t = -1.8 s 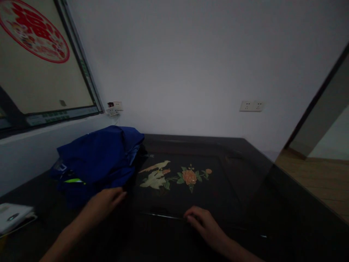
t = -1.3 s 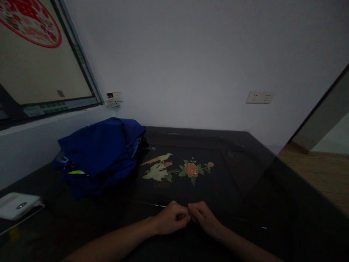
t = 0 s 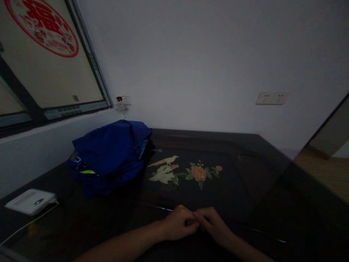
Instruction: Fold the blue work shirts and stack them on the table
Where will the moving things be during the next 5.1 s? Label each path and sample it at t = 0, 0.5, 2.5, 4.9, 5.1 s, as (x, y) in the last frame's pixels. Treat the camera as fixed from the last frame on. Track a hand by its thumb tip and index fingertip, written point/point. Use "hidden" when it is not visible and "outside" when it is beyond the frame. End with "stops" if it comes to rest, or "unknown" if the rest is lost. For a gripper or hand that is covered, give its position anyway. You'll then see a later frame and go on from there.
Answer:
blue work shirt with reflective stripes: (110, 151) (110, 151) (102, 166) (210, 242) (207, 240)
left hand: (196, 226)/(194, 233) (195, 226)/(198, 232) (105, 152)/(103, 148) (157, 171)/(155, 165) (159, 177)/(158, 176)
right hand: (193, 213)/(201, 229) (192, 214)/(201, 229) (191, 217)/(200, 235) (311, 185)/(293, 184) (273, 173)/(265, 173)

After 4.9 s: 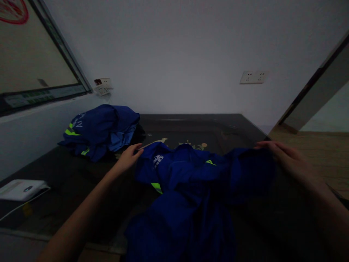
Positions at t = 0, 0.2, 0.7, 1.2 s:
left hand: (145, 149)/(143, 145) (147, 155)/(147, 155) (143, 164)/(145, 161) (138, 137)/(136, 135)
right hand: (266, 143)/(256, 146) (241, 137)/(236, 140) (220, 166)/(215, 161) (209, 155)/(209, 155)

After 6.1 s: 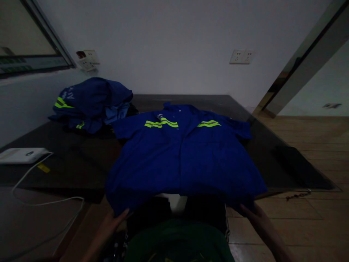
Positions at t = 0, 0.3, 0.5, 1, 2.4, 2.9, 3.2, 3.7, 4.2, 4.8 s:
blue work shirt with reflective stripes: (183, 153) (182, 155) (182, 153) (181, 145) (182, 147) stops
left hand: (129, 206)/(125, 203) (114, 205)/(112, 204) (123, 204)/(122, 204) (150, 162)/(152, 165) (164, 107)/(163, 106) (167, 107)/(165, 110) (164, 107)/(163, 108) (161, 109)/(162, 103) (166, 110)/(168, 103) (167, 114)/(170, 112)
right hand: (240, 202)/(237, 196) (251, 202)/(251, 206) (241, 204)/(249, 213) unknown

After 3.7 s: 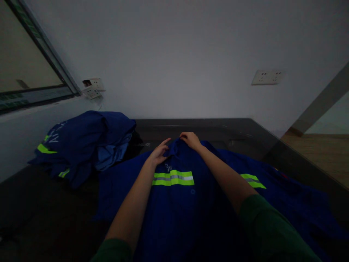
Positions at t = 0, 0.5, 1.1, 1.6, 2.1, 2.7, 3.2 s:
blue work shirt with reflective stripes: (198, 217) (203, 222) (204, 230) (199, 226) (199, 222) (202, 234) (201, 240)
left hand: (170, 150)/(171, 139) (175, 151)/(179, 140) (178, 157)/(182, 156) (188, 157)/(191, 156) (192, 155)/(193, 156) (194, 151)/(193, 154) (196, 156)/(195, 155)
right hand: (181, 139)/(179, 138) (211, 141)/(204, 142) (221, 154)/(215, 157) (202, 153)/(199, 153) (199, 150)/(198, 149) (203, 161)/(200, 153) outside

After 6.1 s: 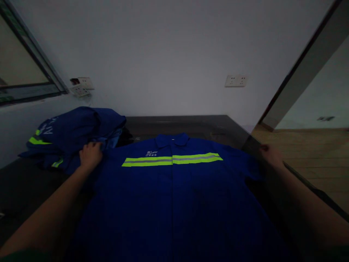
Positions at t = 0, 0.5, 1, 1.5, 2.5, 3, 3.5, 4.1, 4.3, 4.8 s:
blue work shirt with reflective stripes: (173, 196) (177, 186) (177, 186) (177, 186) (176, 192) (190, 199) (200, 193) stops
left hand: (102, 149)/(105, 145) (139, 156)/(139, 149) (143, 147)/(143, 141) (69, 167)/(70, 159) unknown

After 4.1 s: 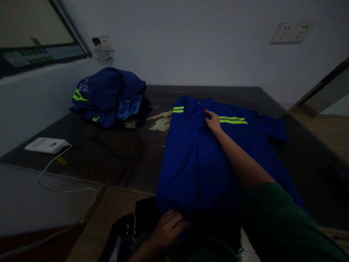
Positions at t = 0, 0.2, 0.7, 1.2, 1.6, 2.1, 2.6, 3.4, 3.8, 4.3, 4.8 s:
left hand: (186, 230)/(191, 224) (182, 234)/(183, 227) (155, 229)/(160, 218) (154, 248)/(159, 238) (163, 240)/(165, 232) (194, 205)/(192, 201) (195, 187)/(186, 186) (197, 186)/(192, 192) (200, 186)/(200, 186) (188, 132)/(188, 124) (183, 104)/(182, 101)
right hand: (206, 118)/(204, 110) (206, 119)/(204, 110) (206, 119)/(204, 111) (206, 119)/(204, 111) (206, 119)/(204, 111) (206, 119)/(204, 111) (206, 119)/(203, 111) (206, 119)/(203, 111) (206, 116)/(203, 111) (210, 124)/(206, 116) (214, 122)/(208, 115)

